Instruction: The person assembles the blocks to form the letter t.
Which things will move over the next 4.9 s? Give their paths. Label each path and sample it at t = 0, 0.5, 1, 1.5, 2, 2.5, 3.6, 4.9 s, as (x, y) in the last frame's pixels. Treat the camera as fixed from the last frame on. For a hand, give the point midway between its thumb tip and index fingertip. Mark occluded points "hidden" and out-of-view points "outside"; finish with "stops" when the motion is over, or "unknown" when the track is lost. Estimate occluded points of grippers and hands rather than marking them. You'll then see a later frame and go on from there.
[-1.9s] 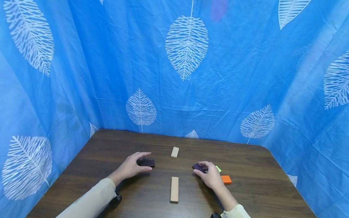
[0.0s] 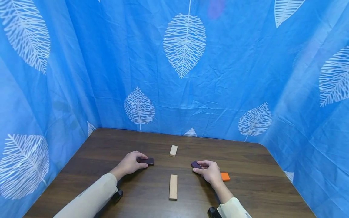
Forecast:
dark purple rectangular block: (147, 161) (150, 160) (157, 164) (166, 169) (168, 170) stops
dark purple rectangular block: (197, 165) (197, 165) (198, 165) (198, 165) (198, 166) (197, 166) (198, 166) (189, 169)
left hand: (148, 163) (151, 163) (160, 166) (168, 171) (170, 173) (170, 172) (174, 175) (174, 175)
right hand: (197, 167) (197, 167) (198, 167) (198, 167) (198, 167) (198, 167) (197, 167) (190, 171)

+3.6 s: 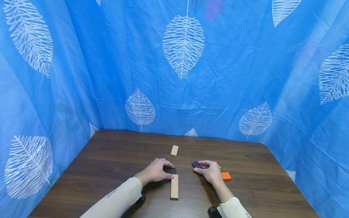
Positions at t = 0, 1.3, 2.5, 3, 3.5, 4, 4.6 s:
dark purple rectangular block: (198, 165) (190, 168) (183, 172) stops
right hand: (198, 167) (191, 171) (182, 175) (181, 174) (184, 172) (201, 165) (216, 165)

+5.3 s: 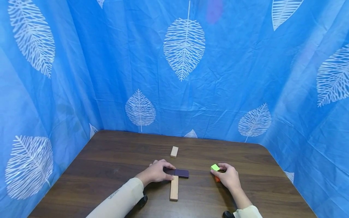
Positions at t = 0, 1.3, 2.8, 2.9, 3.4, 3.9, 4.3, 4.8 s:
lime green square block: (215, 168) (203, 176) (176, 205) stops
right hand: (217, 169) (203, 179) (176, 211) (175, 211) (177, 205) (193, 183) (212, 177) (220, 177)

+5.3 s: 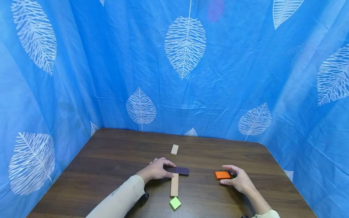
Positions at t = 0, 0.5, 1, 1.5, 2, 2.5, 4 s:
orange rectangular block: (222, 175) (223, 176) (219, 178) (207, 190) (192, 200) (189, 203) (190, 203)
left hand: (176, 173) (176, 173) (176, 173) (176, 173) (176, 173) (176, 173) (174, 157)
right hand: (223, 176) (224, 178) (221, 181) (208, 193) (195, 203) (191, 206) (190, 208)

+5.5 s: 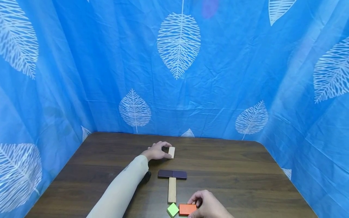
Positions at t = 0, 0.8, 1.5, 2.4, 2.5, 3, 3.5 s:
short light wooden block: (171, 153) (172, 161) (172, 164) stops
left hand: (173, 152) (172, 158) (172, 162) (175, 173) stops

